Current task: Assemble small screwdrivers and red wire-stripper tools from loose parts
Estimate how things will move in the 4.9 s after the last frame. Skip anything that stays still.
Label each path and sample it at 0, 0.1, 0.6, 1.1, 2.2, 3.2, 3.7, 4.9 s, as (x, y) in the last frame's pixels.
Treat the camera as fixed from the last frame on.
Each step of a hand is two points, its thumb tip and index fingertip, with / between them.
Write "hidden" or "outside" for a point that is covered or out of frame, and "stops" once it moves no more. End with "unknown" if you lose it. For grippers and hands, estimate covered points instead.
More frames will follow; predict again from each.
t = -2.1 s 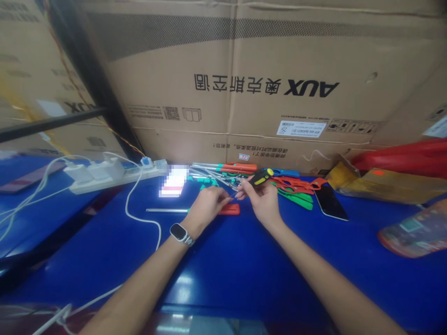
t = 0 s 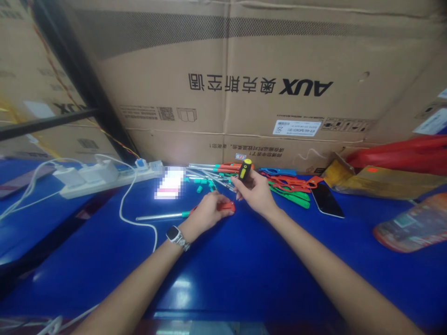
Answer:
right hand: (230, 182)/(236, 182) (229, 183)/(235, 183) (228, 191)/(231, 188) (226, 197)/(238, 197) (228, 195)/(234, 198) (227, 186)/(237, 182) (226, 186)/(235, 184) (227, 188)/(234, 187)

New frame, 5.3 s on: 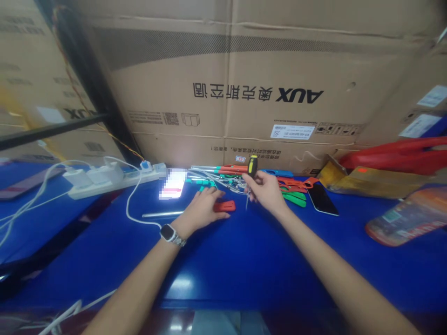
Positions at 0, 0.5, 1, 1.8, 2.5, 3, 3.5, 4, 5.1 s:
black and yellow screwdriver: (250, 179) (253, 223) (260, 219) stops
assembled red tool with long metal tube: (198, 209) (207, 206) (221, 164) (222, 170) (226, 179) (220, 177) stops
red plastic handle half-shell: hidden hidden hidden hidden hidden hidden hidden (245, 189) (228, 207)
left hand: (228, 216)/(225, 197) (221, 210)/(226, 203) (219, 164)/(225, 160) (215, 167)/(221, 164) (228, 177)/(230, 176) (263, 185)/(263, 183) (278, 184)/(277, 184) (241, 185)/(238, 190) (255, 181)/(259, 180)
right hand: (242, 177)/(246, 186) (246, 211)/(248, 202) (248, 169)/(244, 160) (248, 169)/(246, 161) (260, 182)/(257, 176) (285, 194)/(283, 187) (290, 189)/(285, 187) (271, 189)/(262, 188) (276, 188)/(273, 186)

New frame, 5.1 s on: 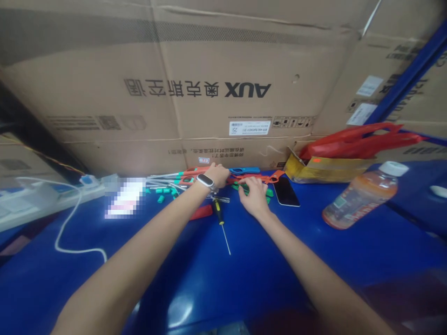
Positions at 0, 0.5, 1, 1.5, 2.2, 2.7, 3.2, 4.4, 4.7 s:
red plastic handle half-shell: (197, 214) (197, 214) (197, 214) (193, 229) (187, 233) stops
red plastic handle half-shell: hidden (234, 172) (194, 198) (182, 210) (174, 220) stops
metal tube with wired inner mechanism: hidden hidden hidden hidden hidden (182, 196) (184, 197) (172, 201) (171, 202)
left hand: (222, 183)/(227, 180) (218, 173)/(226, 170) (178, 207)/(178, 190) (171, 235)/(173, 227) (166, 193)/(171, 193) (176, 195)/(183, 183) (165, 196)/(171, 192) (163, 192)/(165, 204) (162, 192)/(163, 202)
right hand: (241, 188)/(238, 186) (247, 184)/(247, 174) (210, 202)/(209, 192) (198, 212)/(197, 203) (189, 195)/(191, 195) (179, 190)/(183, 192) (201, 208)/(197, 203) (185, 216)/(187, 209) (185, 209)/(188, 211)

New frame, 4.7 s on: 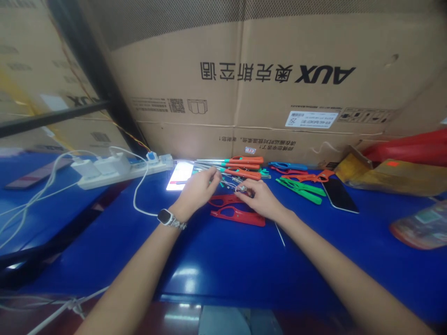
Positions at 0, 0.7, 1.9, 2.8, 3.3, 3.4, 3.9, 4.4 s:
metal tube with wired inner mechanism: (225, 183) (222, 192) (223, 201) (227, 193) stops
left hand: (220, 173)/(218, 183) (219, 181)/(212, 194) (228, 195)/(230, 198) (226, 197)/(225, 198) (224, 201)/(222, 200) (225, 201)/(223, 201) (227, 197)/(224, 199) (224, 202)/(223, 199)

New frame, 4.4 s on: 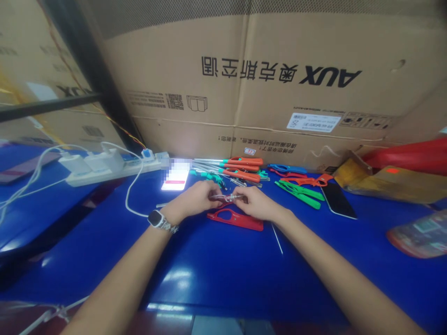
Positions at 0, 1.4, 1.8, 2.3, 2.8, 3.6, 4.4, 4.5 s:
left hand: (221, 204)/(220, 201) (222, 201)/(217, 195) (224, 205)/(224, 210) (223, 204)/(224, 210) unknown
right hand: (235, 201)/(234, 204) (230, 197)/(231, 199) (234, 199)/(232, 197) (238, 201)/(233, 197) (238, 201)/(236, 200) (240, 206)/(236, 204) (245, 204)/(239, 199) (246, 204)/(239, 199)

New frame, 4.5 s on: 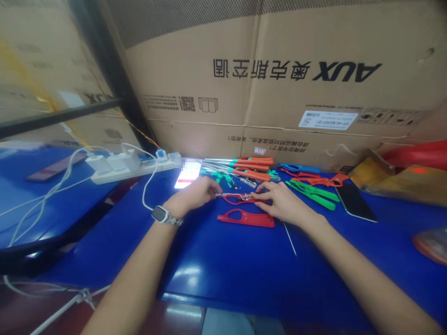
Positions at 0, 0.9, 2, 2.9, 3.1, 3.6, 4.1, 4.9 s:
small teal plastic piece: hidden hidden hidden hidden hidden hidden (229, 170) (242, 181)
left hand: (213, 195)/(221, 195) (216, 195)/(223, 197) (230, 192)/(235, 193) (228, 190)/(234, 192) (229, 191)/(234, 192) (218, 176)/(218, 180) (227, 180)/(225, 171) (243, 178)/(240, 178)
right hand: (256, 203)/(249, 199) (256, 202)/(249, 201) (255, 203)/(249, 201) (255, 203)/(248, 195) (253, 203)/(248, 193) (237, 181)/(236, 184) (229, 168)/(232, 176) (242, 186)/(245, 183)

